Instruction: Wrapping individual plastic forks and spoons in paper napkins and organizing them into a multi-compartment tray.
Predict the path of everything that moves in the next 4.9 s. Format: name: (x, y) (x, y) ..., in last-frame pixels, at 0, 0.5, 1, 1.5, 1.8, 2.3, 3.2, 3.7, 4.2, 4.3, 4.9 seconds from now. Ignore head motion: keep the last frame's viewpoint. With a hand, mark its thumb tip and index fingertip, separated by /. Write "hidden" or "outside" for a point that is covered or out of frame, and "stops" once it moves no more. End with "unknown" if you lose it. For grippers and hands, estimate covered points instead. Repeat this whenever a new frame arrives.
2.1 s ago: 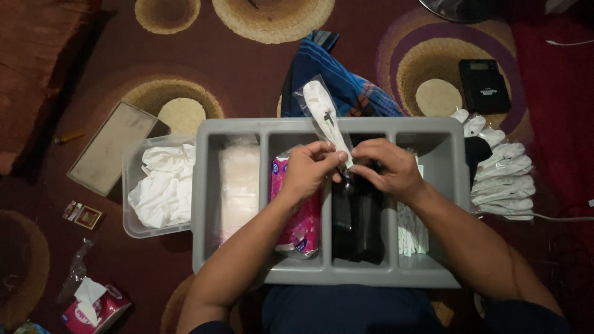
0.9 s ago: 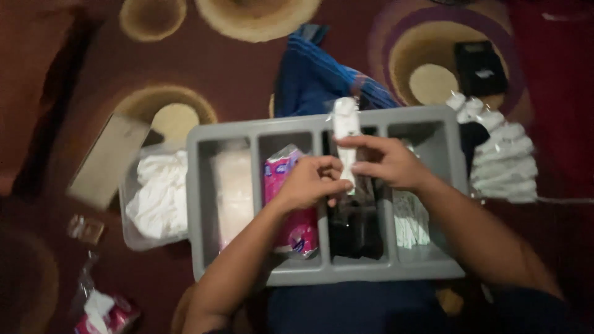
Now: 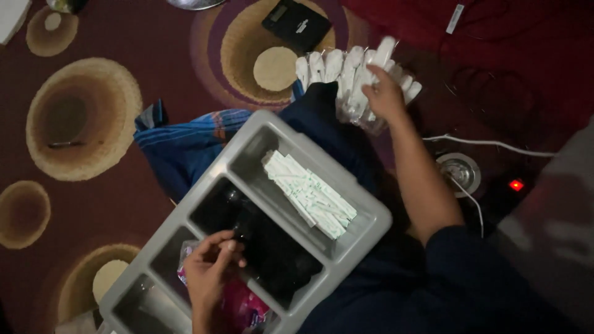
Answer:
napkin-wrapped cutlery in clear plastic sleeve: (379, 72) (367, 85) (354, 84) hidden hidden hidden hidden hidden hidden hidden hidden
white paper napkin: hidden hidden hidden hidden hidden hidden outside outside (199, 236) (209, 238) (218, 232)
left hand: (230, 245)/(231, 233) (231, 245)/(231, 233) (229, 244)/(230, 233) (222, 247)/(226, 239) (236, 254)/(240, 249) (146, 301)/(144, 296) outside outside (184, 265)/(179, 261) (197, 260)/(193, 253) (224, 262)/(211, 247)
right hand: (366, 89)/(367, 67) (366, 100)/(368, 79) (359, 121)/(362, 100) (267, 112)/(249, 78) (196, 218)/(178, 198) (210, 209)/(195, 188) (217, 206)/(198, 187) (219, 214)/(197, 193) (234, 248)/(207, 216) (221, 242)/(209, 219) (202, 201)/(195, 205)

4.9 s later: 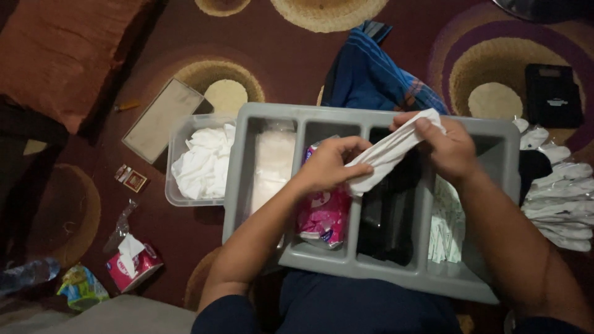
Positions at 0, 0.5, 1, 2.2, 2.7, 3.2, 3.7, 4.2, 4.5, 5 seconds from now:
white paper napkin: (394, 150) (387, 145) (378, 157) (365, 178) (339, 151) (339, 156) stops
left hand: (372, 172)/(374, 153) (351, 182)/(348, 164) (317, 203)/(322, 183) (381, 177)/(381, 137) (340, 131)/(337, 124) (327, 126)/(331, 126) (333, 128)/(335, 128) (334, 130)/(337, 130) stops
right hand: (420, 118)/(399, 116) (439, 108)/(430, 104) (432, 123)/(441, 111) (387, 139)/(391, 138) (409, 163)/(419, 155) (400, 176)/(408, 167) (403, 172)/(415, 171) (405, 186)/(413, 183) (407, 196)/(423, 190) (415, 186)/(430, 190)

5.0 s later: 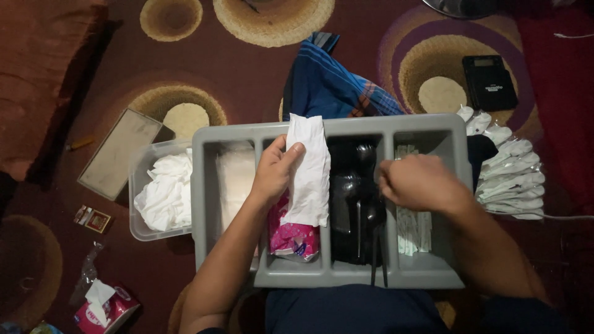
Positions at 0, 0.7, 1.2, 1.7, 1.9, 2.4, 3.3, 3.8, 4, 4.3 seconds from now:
white paper napkin: (307, 171) (308, 169) (308, 169) (308, 170) (309, 169) (310, 170) (319, 169) (322, 169) (320, 165) (327, 161)
black plastic spork: (381, 227) (382, 225) (374, 199) (367, 194) (369, 196) (375, 189) (340, 185) (342, 181) (334, 177) (331, 177)
left hand: (299, 143)/(301, 144) (299, 142)/(302, 141) (299, 142)/(302, 141) (299, 142)/(302, 143) (300, 142)/(303, 142) (299, 143)/(303, 142) (314, 156)/(316, 145) (329, 173)/(327, 141) (335, 180)/(326, 136) (338, 183)/(324, 134)
right hand: (380, 188)/(395, 190) (382, 192)/(395, 194) (385, 167)/(390, 164) (379, 165)/(379, 162) (377, 164)/(381, 163) (379, 159)/(388, 151) (350, 160)/(353, 149) (353, 148)/(356, 139) (348, 150)/(354, 144) (340, 158)/(349, 147)

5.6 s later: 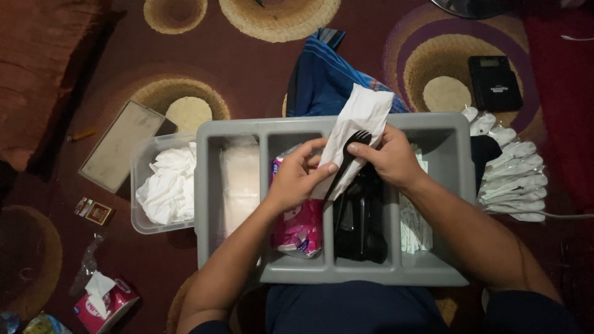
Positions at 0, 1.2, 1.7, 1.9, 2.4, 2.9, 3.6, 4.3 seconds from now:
white paper napkin: (354, 137) (362, 132) (365, 129) (366, 132) (362, 132) (359, 136) (342, 146) (332, 162)
black plastic spork: (346, 161) (351, 155) (351, 155) (351, 155) (350, 151) (350, 152) (340, 156) (334, 171)
left hand: (333, 168)/(330, 140) (343, 182)/(341, 163) (343, 185)/(341, 171) (343, 185)/(339, 173) (343, 179)/(333, 173) (343, 180)/(335, 173) (340, 174)/(332, 167) (319, 151)/(316, 134)
right hand: (351, 151)/(355, 134) (356, 146)/(364, 121) (383, 114)/(377, 115) (397, 113)/(388, 108) (398, 115)/(392, 113) (395, 121)/(386, 116) (367, 141)/(348, 131) (345, 175)/(336, 165)

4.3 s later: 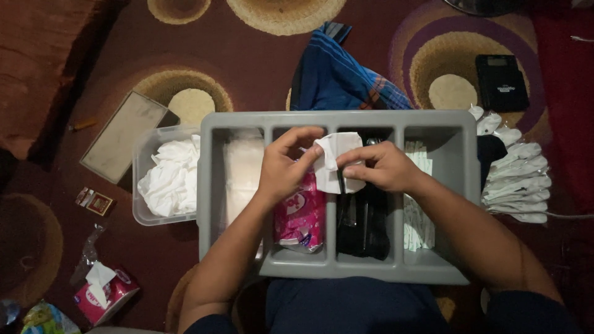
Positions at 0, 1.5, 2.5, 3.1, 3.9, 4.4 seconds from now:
left hand: (324, 150)/(322, 133) (319, 152)/(316, 149) (336, 153)/(326, 130) (330, 149)/(314, 127) (332, 150)/(316, 130) (332, 151)/(323, 134)
right hand: (350, 175)/(341, 164) (348, 175)/(343, 169) (344, 178)/(339, 173) (370, 146)/(349, 123) (348, 166)/(331, 142) (343, 173)/(328, 151)

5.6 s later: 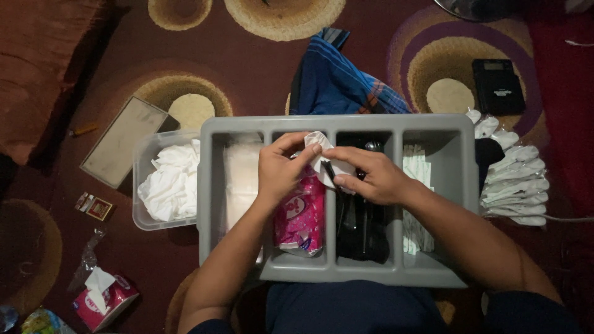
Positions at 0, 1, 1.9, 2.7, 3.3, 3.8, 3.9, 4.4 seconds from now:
white paper napkin: (329, 161) (310, 140) (305, 142) (302, 148) (314, 156) (331, 145) (340, 134) (354, 123)
black plastic spork: (329, 168) (309, 147) (306, 146) (304, 151) (316, 158) (331, 147) (340, 137) (354, 126)
left hand: (321, 149)/(314, 137) (281, 122)/(277, 119) (279, 121)/(275, 117) (287, 125)/(283, 120) (309, 131)/(303, 121) (312, 134)/(313, 125) (322, 144)/(322, 130) (335, 162)/(336, 150)
right hand: (337, 179)/(326, 155) (346, 161)/(345, 155) (346, 155)/(340, 165) (328, 187)/(323, 157) (338, 195)/(323, 140) (341, 189)/(334, 128) (344, 183)/(344, 119) (346, 168)/(360, 101)

